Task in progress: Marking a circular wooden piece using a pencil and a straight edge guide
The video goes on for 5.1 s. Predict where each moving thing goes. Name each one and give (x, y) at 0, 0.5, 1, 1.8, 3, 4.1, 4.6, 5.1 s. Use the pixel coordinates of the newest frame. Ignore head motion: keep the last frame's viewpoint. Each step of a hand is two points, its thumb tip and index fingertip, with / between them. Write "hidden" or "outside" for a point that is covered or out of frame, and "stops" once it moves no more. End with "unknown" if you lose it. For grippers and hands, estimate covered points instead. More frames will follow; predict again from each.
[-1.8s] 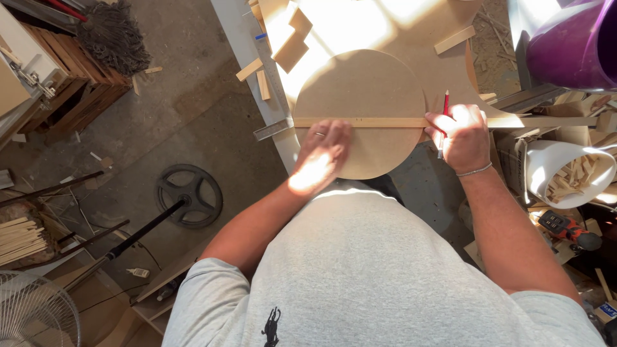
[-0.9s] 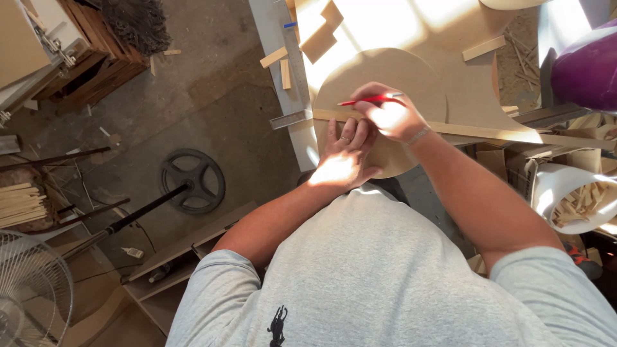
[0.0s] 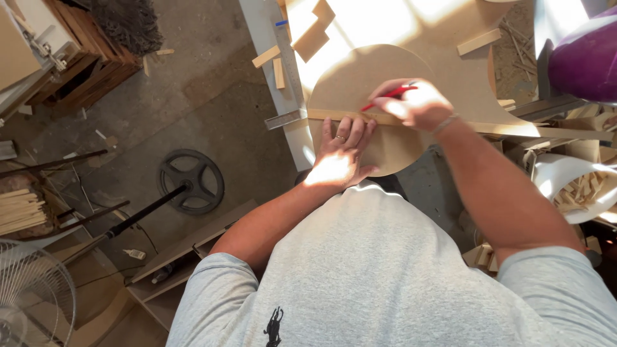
round wooden disc: (373, 110) (373, 110) (373, 110) (374, 101) (386, 116) stops
long wooden straight edge strip: (460, 125) (466, 126) (454, 146) (450, 82) (462, 116) (470, 158) (470, 152) (470, 148)
red pencil: (388, 96) (522, 102) (458, 158) (438, 142) (457, 122) (481, 163) (485, 158) (486, 154)
left hand: (373, 171)/(372, 123) (378, 169)/(373, 122) (358, 73)/(346, 62) (336, 134)/(324, 116) (308, 127)/(299, 111) (330, 111)/(322, 108) stops
right hand: (377, 98)/(371, 98) (506, 97)/(497, 109) (472, 164)/(474, 162) (432, 144)/(442, 150) (456, 129)/(465, 132) (475, 167)/(476, 161) (480, 162)/(482, 157) (480, 158)/(489, 157)

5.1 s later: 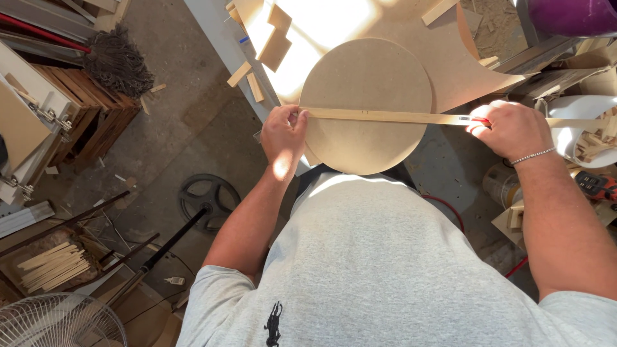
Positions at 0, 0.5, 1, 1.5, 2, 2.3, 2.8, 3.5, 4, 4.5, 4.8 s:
long wooden straight edge strip: (455, 120) (454, 119) (455, 119) (451, 121) (479, 123) (507, 127) stops
red pencil: (477, 120) (470, 121) (460, 121) (446, 124) (477, 126) (511, 128) (514, 127) (514, 127) (514, 126) (525, 123) (459, 102)
left hand: (304, 113)/(302, 114) (303, 111)/(302, 115) (301, 111)/(301, 116) (303, 114)/(299, 117) (322, 121)/(326, 121) (353, 121)/(355, 127) (360, 119)/(362, 126) (355, 122)/(365, 124) (355, 122)/(366, 122) (357, 129)/(367, 118) (358, 134)/(365, 119)
right hand: (471, 127)/(482, 122) (464, 125)/(485, 126) (460, 129)/(462, 119) (449, 128)/(455, 127) (475, 130)/(488, 132) (507, 135)/(511, 129) (509, 133)/(512, 129) (510, 134)/(515, 128) (509, 134)/(514, 127) (508, 130)/(520, 116) (468, 101)/(452, 102)

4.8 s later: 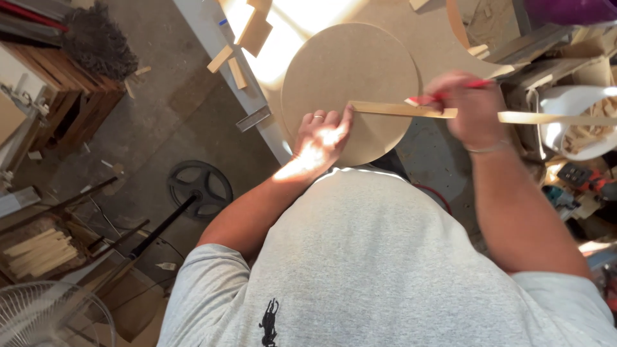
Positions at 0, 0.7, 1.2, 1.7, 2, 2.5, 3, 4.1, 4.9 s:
round wooden disc: (350, 93) (350, 93) (350, 93) (350, 91) (332, 90) (304, 91) (346, 89) stops
long wooden straight edge strip: (496, 117) (495, 118) (493, 117) (515, 111) (463, 106) (438, 95) (451, 112) (426, 89) (424, 85)
red pencil: (448, 93) (338, 75) (459, 111) (501, 101) (436, 101) (420, 91) (414, 105) (425, 96) (425, 95)
left hand: (344, 123)/(351, 108) (345, 125)/(346, 111) (342, 129)/(348, 104) (386, 151)/(403, 120) (353, 156)/(369, 146) (273, 125)/(229, 100) (306, 116)/(273, 76) (324, 138)/(316, 117) (335, 139)/(325, 109)
right hand: (458, 91)/(441, 92) (336, 87)/(343, 91) (448, 129)/(465, 105) (484, 100)/(498, 97) (428, 105)/(435, 92) (428, 95)/(440, 100) (421, 104)/(430, 100) (432, 92)/(433, 79) (432, 88)/(431, 79)

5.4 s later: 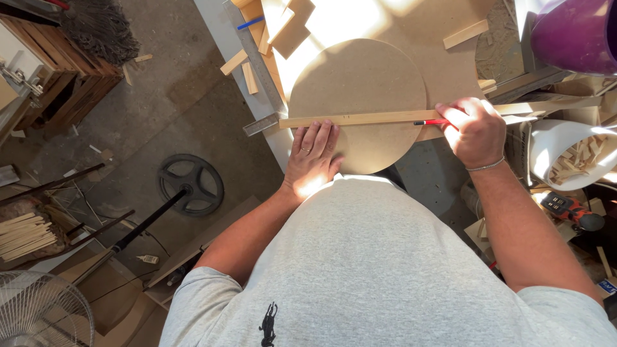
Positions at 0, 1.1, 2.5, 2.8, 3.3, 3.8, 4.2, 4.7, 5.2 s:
round wooden disc: (357, 106) (357, 106) (357, 106) (357, 106) (357, 106) (358, 111) (362, 116) (370, 130) (370, 127)
long wooden straight edge strip: (436, 115) (440, 115) (444, 115) (449, 119) (464, 132) (419, 168) (427, 149) (448, 159) (435, 194)
red pencil: (434, 122) (410, 103) (376, 105) (428, 101) (450, 127) (428, 176) (434, 160) (455, 151) (444, 189)
left hand: (342, 157)/(337, 128) (343, 158)/(337, 128) (343, 159)/(338, 128) (342, 158)/(339, 130) (347, 101)/(342, 98) (339, 88)/(333, 59) (319, 112)/(310, 87) (320, 175)/(310, 156) (318, 121)/(310, 104)
right hand: (440, 118)/(440, 109) (398, 114)/(395, 122) (365, 107)/(360, 108) (436, 105)/(433, 103) (466, 131)/(468, 133) (418, 175)/(420, 174) (429, 158)/(429, 159) (443, 150)/(441, 160) (434, 189)/(436, 202)

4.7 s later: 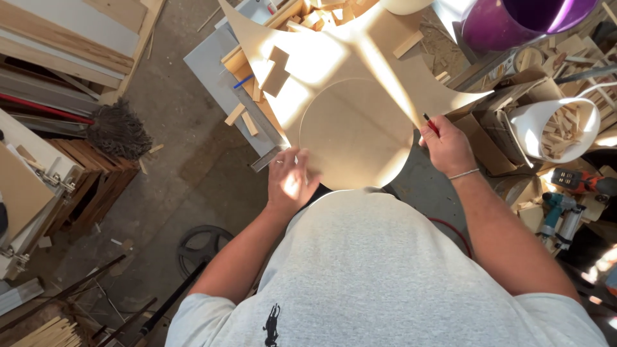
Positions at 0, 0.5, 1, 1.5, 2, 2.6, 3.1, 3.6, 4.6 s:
long wooden straight edge strip: (429, 135) (430, 169) (431, 165) (432, 162) (431, 163) (477, 179) (478, 180) (470, 178) (442, 130)
red pencil: (432, 126) (438, 166) (437, 163) (438, 160) (433, 160) (473, 179) (471, 179) (472, 173) (422, 116)
left hand: (324, 178)/(310, 162) (310, 134)/(300, 123) (308, 123)/(304, 123) (308, 119)/(307, 123) (308, 120)/(307, 123) (353, 146)/(359, 144) (352, 146)/(358, 148) (339, 138)/(341, 128) (319, 164)/(305, 151)
right hand: (422, 128)/(424, 139) (430, 169)/(436, 181) (428, 165)/(434, 174) (431, 162)/(436, 172) (427, 162)/(429, 166) (460, 178)/(469, 181) (457, 178)/(465, 182) (458, 171)/(465, 179) (423, 122)/(434, 130)

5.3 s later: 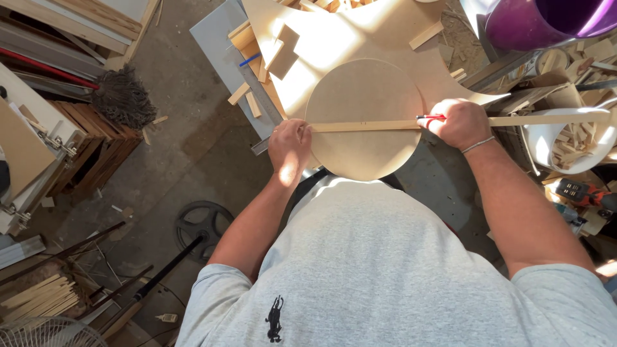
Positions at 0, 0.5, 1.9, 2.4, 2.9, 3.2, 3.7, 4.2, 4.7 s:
long wooden straight edge strip: (459, 122) (456, 117) (421, 143) (431, 140) (425, 122) (431, 123) (432, 155) (432, 146) (434, 149)
red pencil: (433, 118) (436, 118) (427, 151) (434, 146) (432, 140) (432, 129) (419, 160) (427, 150) (424, 154)
left hand: (310, 131)/(305, 127) (312, 129)/(306, 132) (334, 107)/(322, 81) (323, 111)/(309, 90) (326, 124)/(311, 98) (320, 143)/(305, 118) (308, 117)/(300, 111) stops
right hand: (434, 121)/(435, 118) (437, 122)/(440, 111) (417, 150)/(429, 158) (425, 145)/(436, 151) (423, 138)/(435, 147) (425, 127)/(437, 131) (421, 161)/(424, 154) (429, 156)/(440, 152) (425, 157)/(436, 154)

